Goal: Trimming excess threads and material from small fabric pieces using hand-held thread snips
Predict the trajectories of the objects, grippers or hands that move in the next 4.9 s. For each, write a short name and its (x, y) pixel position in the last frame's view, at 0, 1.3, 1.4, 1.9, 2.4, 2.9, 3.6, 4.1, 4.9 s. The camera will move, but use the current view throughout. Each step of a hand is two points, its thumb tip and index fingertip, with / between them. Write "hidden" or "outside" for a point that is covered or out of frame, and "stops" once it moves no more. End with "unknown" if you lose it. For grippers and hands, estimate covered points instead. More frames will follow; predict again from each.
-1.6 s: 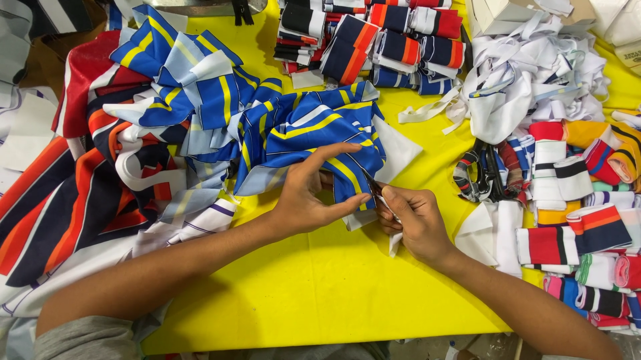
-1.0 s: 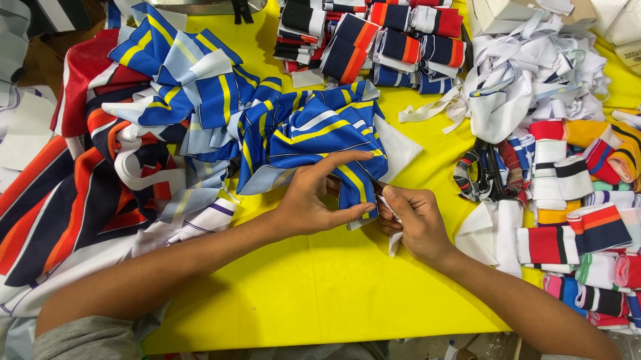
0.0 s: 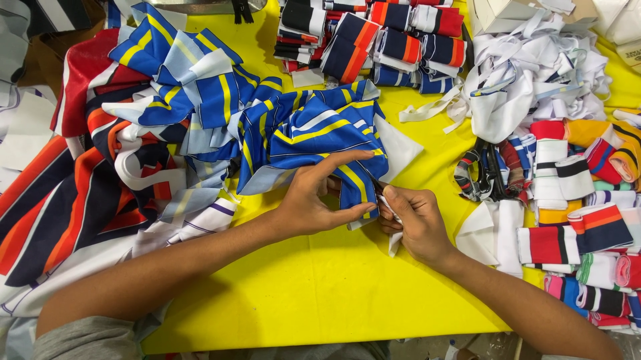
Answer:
blue fabric with yellow stripes: (319, 140) (324, 143) (327, 145) (330, 146) (332, 148) (325, 145) (326, 140) (322, 139) (325, 146)
black thread snips with white-wrapped handle: (387, 201) (391, 196) (399, 196) (431, 184) (422, 186) (404, 194) (421, 191) (405, 199) (412, 197)
left hand: (370, 212)/(369, 151) (358, 177)/(337, 119) (355, 176)/(342, 124) (339, 157)/(330, 114) (359, 171)/(327, 99) (350, 160)/(352, 115) (369, 185)/(345, 136) (351, 173)/(370, 156) (346, 159)/(338, 141)
right hand: (386, 186)/(389, 221) (395, 186)/(376, 199) (404, 185)/(381, 188) (404, 195)/(419, 190) (401, 207)/(412, 198) (369, 197)/(395, 202) (383, 188)/(405, 198) (373, 195)/(395, 206) (379, 187)/(400, 202)

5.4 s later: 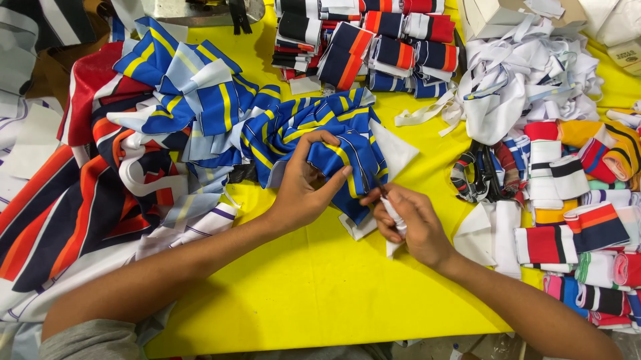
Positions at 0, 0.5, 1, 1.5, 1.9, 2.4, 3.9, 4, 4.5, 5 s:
left hand: (351, 171)/(335, 137) (355, 178)/(336, 139) (352, 189)/(333, 144) (351, 189)/(337, 143) (353, 195)/(337, 149) (353, 197)/(337, 150) (356, 199)/(340, 155) (357, 200)/(344, 158) (358, 200)/(345, 158) (361, 202)/(350, 159)
right hand: (392, 191)/(368, 206) (379, 191)/(375, 223) (377, 197)/(369, 226) (381, 194)/(376, 225) (381, 192)/(378, 224) (379, 193)/(376, 227) (380, 196)/(381, 232) stops

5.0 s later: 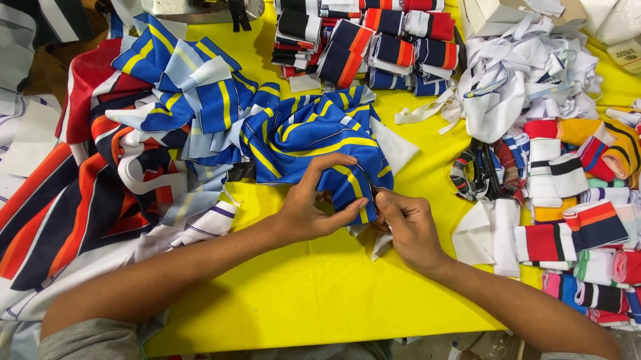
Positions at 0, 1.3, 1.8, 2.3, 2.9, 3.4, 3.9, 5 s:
left hand: (362, 200)/(351, 156) (364, 208)/(359, 160) (363, 212)/(360, 165) (361, 212)/(359, 161) (354, 187)/(355, 148) (351, 175)/(356, 152) (356, 191)/(360, 147) (359, 196)/(366, 152)

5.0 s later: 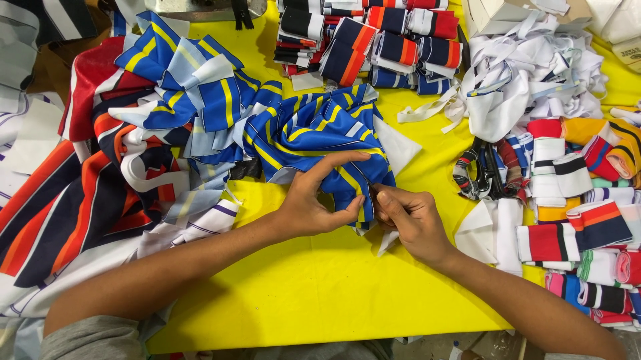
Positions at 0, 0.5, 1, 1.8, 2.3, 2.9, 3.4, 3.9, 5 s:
left hand: (360, 196)/(367, 151) (361, 199)/(369, 152) (363, 206)/(372, 158) (358, 188)/(360, 148) (362, 197)/(367, 146) (364, 199)/(369, 146) (364, 204)/(371, 149) (367, 207)/(374, 149) (345, 170)/(364, 141)
right hand: (381, 189)/(386, 224) (381, 189)/(388, 225) (381, 188)/(388, 224) (380, 187)/(387, 222) (377, 190)/(388, 225) (378, 190)/(387, 226) (379, 189)/(389, 225) (380, 190)/(386, 225) (384, 193)/(373, 199)

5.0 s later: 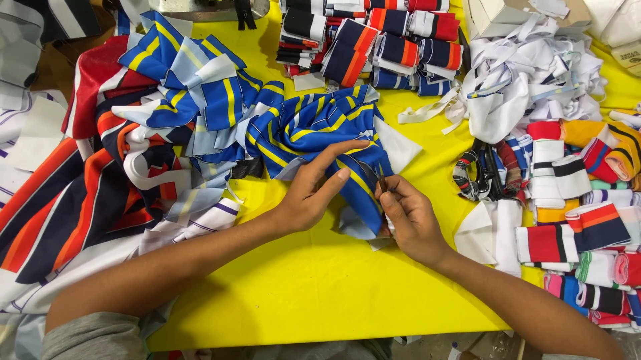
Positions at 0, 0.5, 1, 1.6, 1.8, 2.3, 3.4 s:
black thread snips with white-wrapped handle: (384, 194) (411, 175) (392, 189) (402, 195) (403, 196) (398, 200) (398, 203)
left hand: (347, 171)/(365, 142) (354, 168)/(341, 130) (358, 176)/(341, 130) (362, 188)/(352, 139) (364, 193)/(358, 141) (365, 199)/(363, 151) (369, 207)/(363, 155)
right hand: (385, 194)/(373, 199) (411, 172)/(398, 180) (391, 185)/(374, 169) (392, 184)/(374, 184) (391, 186)/(372, 190) (388, 192)/(373, 200) (385, 196)/(369, 187)

